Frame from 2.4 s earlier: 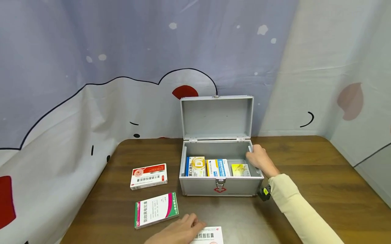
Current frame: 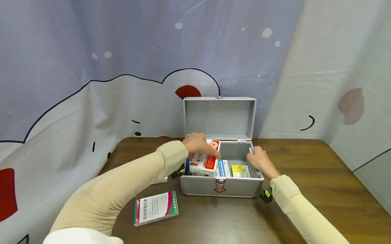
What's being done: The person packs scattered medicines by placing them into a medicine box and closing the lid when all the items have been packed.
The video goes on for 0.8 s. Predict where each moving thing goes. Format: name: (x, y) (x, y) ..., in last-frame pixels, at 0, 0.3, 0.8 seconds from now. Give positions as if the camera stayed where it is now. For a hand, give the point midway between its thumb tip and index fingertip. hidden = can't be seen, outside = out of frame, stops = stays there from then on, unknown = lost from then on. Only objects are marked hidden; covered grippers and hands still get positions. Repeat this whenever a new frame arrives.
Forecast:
red and white medicine carton: (205, 157) (209, 159) (212, 162)

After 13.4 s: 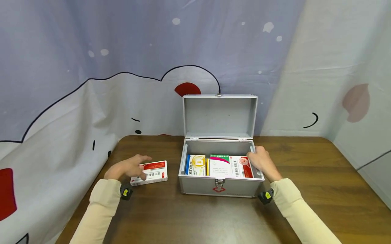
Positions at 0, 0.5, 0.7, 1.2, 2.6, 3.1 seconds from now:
red and white medicine carton: (149, 173) (150, 173) (151, 173) (151, 172) (175, 154) (192, 157)
left hand: (150, 167) (146, 173) (146, 174) (145, 173) (168, 157) (187, 160)

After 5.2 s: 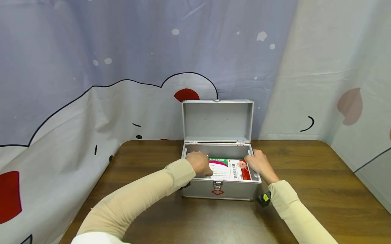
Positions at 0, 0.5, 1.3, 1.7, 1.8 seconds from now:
left hand: (206, 171) (206, 173) (206, 170) (203, 159) (200, 155)

